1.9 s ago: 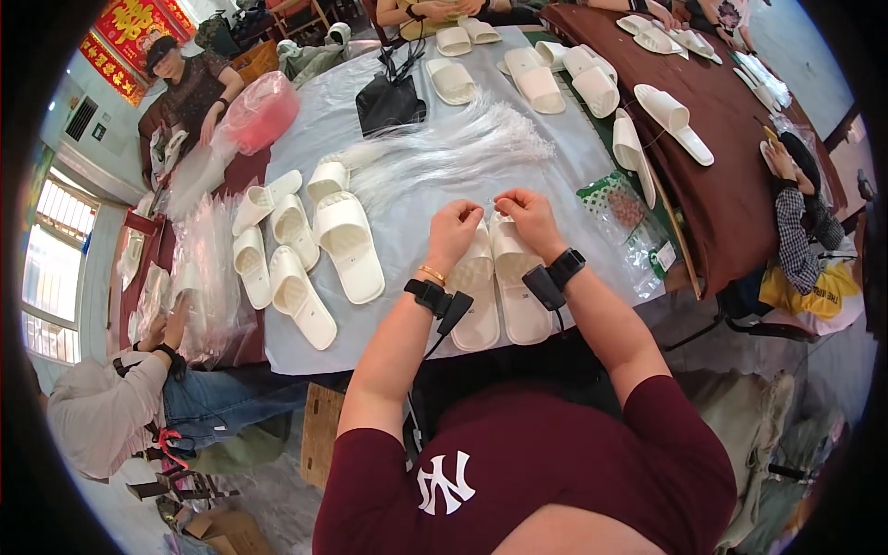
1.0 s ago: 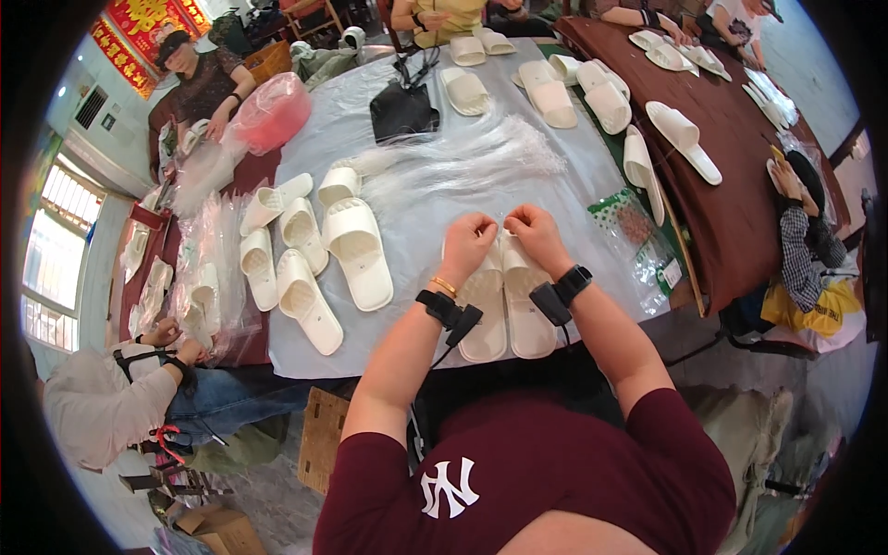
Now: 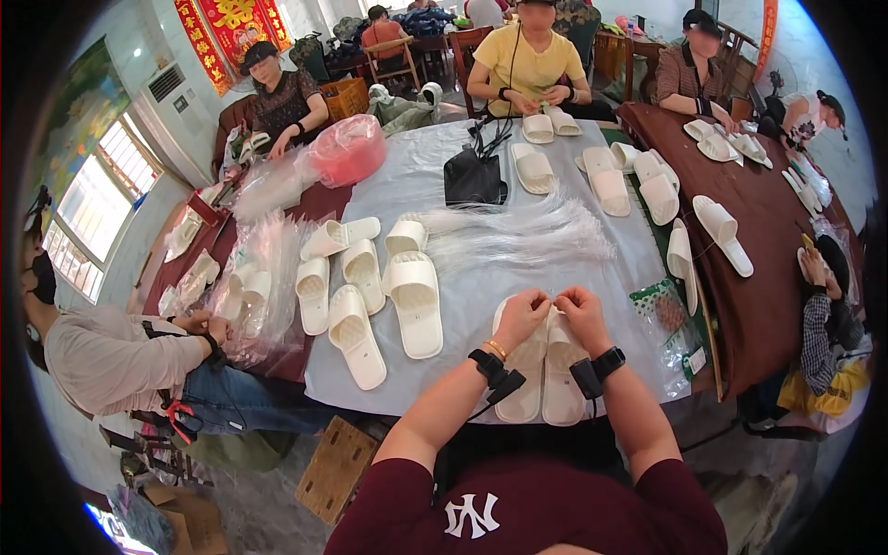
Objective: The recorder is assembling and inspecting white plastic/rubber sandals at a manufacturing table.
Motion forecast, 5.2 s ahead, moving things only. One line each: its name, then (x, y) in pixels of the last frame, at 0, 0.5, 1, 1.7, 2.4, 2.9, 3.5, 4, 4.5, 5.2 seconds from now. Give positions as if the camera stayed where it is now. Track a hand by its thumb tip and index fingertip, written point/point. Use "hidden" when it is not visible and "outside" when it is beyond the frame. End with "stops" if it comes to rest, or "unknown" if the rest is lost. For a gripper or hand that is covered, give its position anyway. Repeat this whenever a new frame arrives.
white slide sandal: (519, 364) (519, 364) (519, 364) (511, 375) (330, 276) (346, 289) stops
white slide sandal: (562, 368) (562, 368) (562, 368) (556, 366) (370, 280) (386, 284) stops
white slide sandal: (721, 233) (721, 233) (721, 233) (721, 233) (721, 233) (721, 233) (721, 233) (721, 233) (720, 228) (724, 212)
green and clear plastic packet: (666, 326) (666, 326) (666, 326) (666, 326) (666, 326) (663, 305) (672, 264) (674, 277) stops
thin clear plastic tie: (552, 301) (552, 302) (555, 303) (535, 306) hidden hidden hidden hidden hidden hidden
left hand: (548, 303)/(546, 302) (549, 304)/(546, 303) (551, 304)/(548, 303) (530, 298)/(527, 297) (324, 217)/(322, 209) (424, 309)/(420, 288) (474, 364)/(475, 343) (492, 380)/(490, 363) stops
right hand: (560, 298)/(557, 300) (557, 303)/(557, 304) (561, 302)/(559, 303) (573, 300)/(570, 302) (632, 321)/(637, 312) (646, 336)/(662, 311) (657, 288)/(670, 270) (577, 282)/(575, 271) (710, 233)/(721, 221) (725, 235)/(728, 237)

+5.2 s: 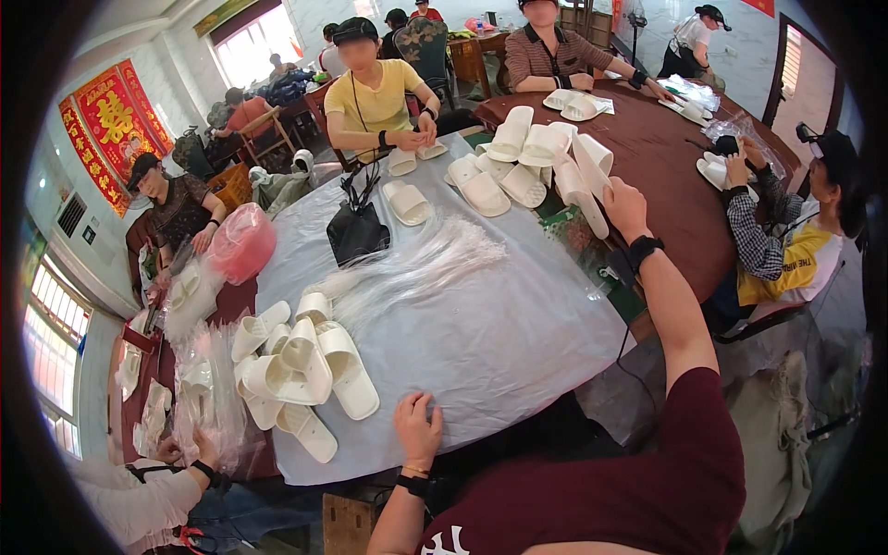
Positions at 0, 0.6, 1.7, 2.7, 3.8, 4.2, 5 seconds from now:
white slide sandal: (580, 196) (447, 344) (446, 392) stops
white slide sandal: (595, 166) (495, 295) (484, 365) stops
thin clear plastic tie: hidden hidden hidden (494, 261) (578, 219) (528, 286) (491, 400)
left hand: (437, 410)/(427, 397) (460, 382)/(424, 351) (430, 395)/(419, 379) unknown
right hand: (607, 186)/(611, 186) (547, 314)/(540, 309) (483, 303)/(479, 285) (506, 270)/(507, 275) (593, 202)/(591, 204) (530, 283)/(529, 290) (526, 395)/(528, 393)

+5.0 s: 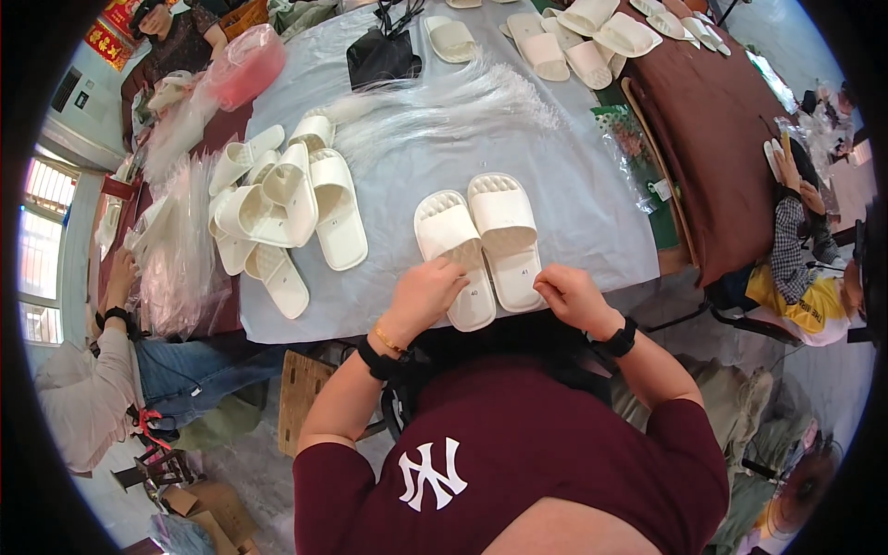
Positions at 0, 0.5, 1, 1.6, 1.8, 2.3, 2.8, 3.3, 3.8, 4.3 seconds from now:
thin clear plastic tie: (499, 282) (507, 327) (501, 307) (472, 235) (468, 216) (431, 203) (474, 177) (487, 176) (476, 177) (463, 170)
left hand: (466, 282)/(460, 275) (489, 358)/(478, 353) (475, 325)/(465, 324) (411, 239)/(408, 232) (404, 204)/(402, 214) (410, 187)/(404, 196) (467, 172)/(466, 171) (488, 167)/(481, 170) (470, 174)/(475, 184) (440, 153)/(450, 165)
right hand: (540, 288)/(542, 286) (540, 297)/(543, 296) (532, 276)/(535, 276) (541, 229)/(536, 221) (543, 192)/(541, 188) (491, 270)/(488, 246) (484, 269)/(487, 233) (482, 268)/(484, 233) (481, 186)/(476, 171) (479, 175)/(472, 178)

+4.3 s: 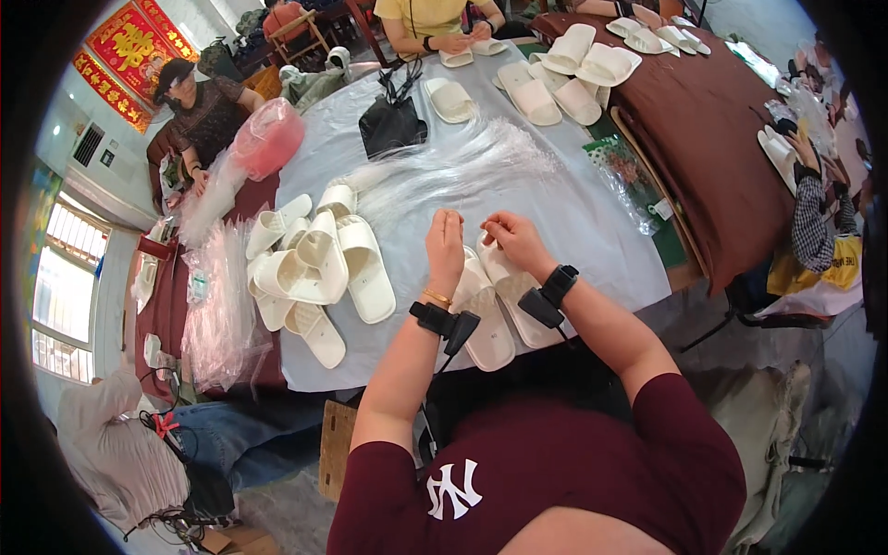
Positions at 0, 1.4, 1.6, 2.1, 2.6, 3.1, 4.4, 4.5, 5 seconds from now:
white slide sandal: (480, 308) (480, 308) (480, 308) (480, 308) (480, 308) (480, 308) (273, 231) (274, 228) (269, 221)
white slide sandal: (519, 291) (519, 291) (519, 291) (519, 291) (519, 291) (519, 291) (325, 239) (307, 234) (232, 267)
thin clear plastic tie: (475, 225) (487, 232) (486, 232) (486, 235) (487, 237) (488, 239) hidden hidden hidden
left hand: (452, 212)/(462, 222) (476, 236)/(477, 238) (478, 237)/(479, 238) (481, 238)/(481, 240) (482, 239)/(483, 240) (482, 239)/(483, 241) (312, 246)/(307, 246) (298, 242)/(289, 230) (235, 454)/(405, 260)
right hand: (489, 228)/(484, 231) (496, 230)/(491, 232) (496, 230)/(489, 233) (494, 236)/(489, 238) (493, 239)/(491, 239) (493, 241)/(494, 242) (541, 254)/(537, 261) (540, 255)/(535, 260) (593, 180)/(584, 183)

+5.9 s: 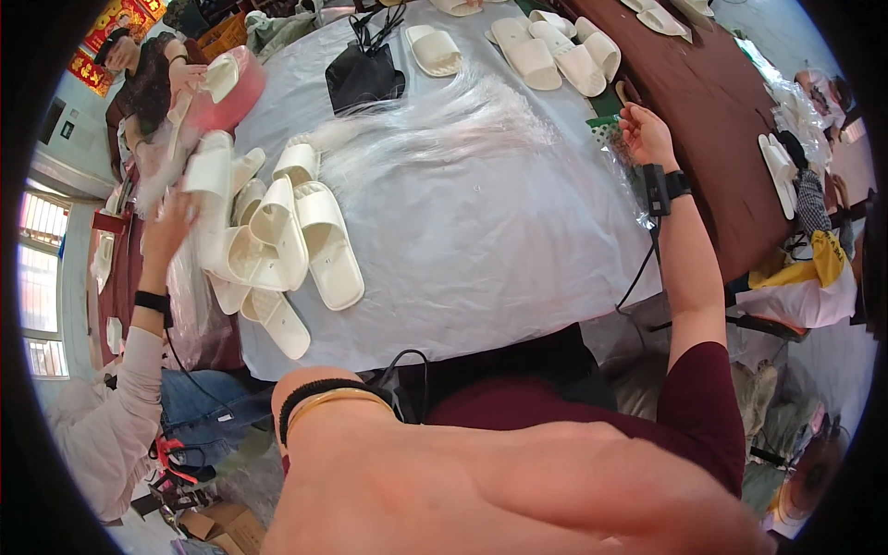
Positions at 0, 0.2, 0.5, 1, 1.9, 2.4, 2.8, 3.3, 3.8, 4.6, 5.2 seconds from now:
white slide sandal: (574, 64) (574, 64) (574, 64) (574, 64) (566, 50) (536, 59) (456, 224) (432, 255) (441, 250) (449, 274) (451, 279)
white slide sandal: (526, 54) (526, 54) (526, 54) (526, 54) (515, 45) (574, 13) (562, 270) (505, 280) (519, 255) (501, 255) (501, 255)
left hand: (344, 545)/(410, 445) (378, 525)/(425, 438) (403, 461)/(403, 398) (373, 322)/(379, 318) (371, 321)/(376, 314) (374, 334)/(380, 327) (390, 307)/(389, 293) (422, 266)/(398, 234) (414, 268)/(408, 246) (412, 277)/(407, 250) (436, 196)/(420, 161)
right hand: (633, 107)/(625, 104) (637, 104)/(630, 101) (599, 82)/(594, 88) (568, 65)/(554, 78) (555, 61)/(550, 63) (585, 46)/(575, 50) (508, 195)/(499, 186) (515, 270)/(509, 220) (538, 230)/(532, 201) (519, 154)/(510, 139) (512, 159)/(512, 157)

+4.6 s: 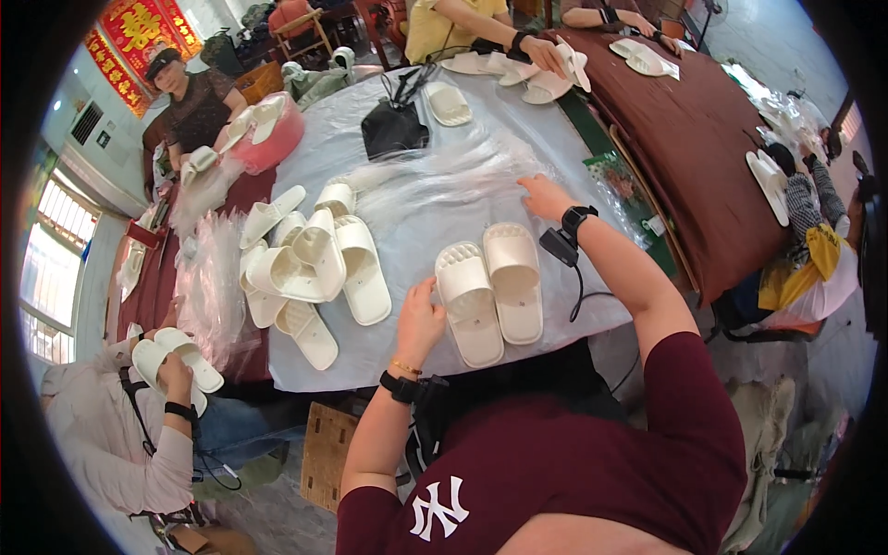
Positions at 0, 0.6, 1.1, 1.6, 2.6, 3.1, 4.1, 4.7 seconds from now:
thin clear plastic tie: hidden hidden (520, 173) (514, 189) (594, 142) (627, 127) (507, 376) (503, 330)
left hand: (436, 303)/(432, 280) (457, 236)/(444, 206) unknown
right hand: (528, 198)/(520, 186) (523, 203)/(523, 202) (532, 186)/(530, 186) (527, 200)/(525, 201) (606, 138)/(606, 141) (625, 151)/(623, 152) (529, 341)/(532, 339) (535, 307)/(536, 304)

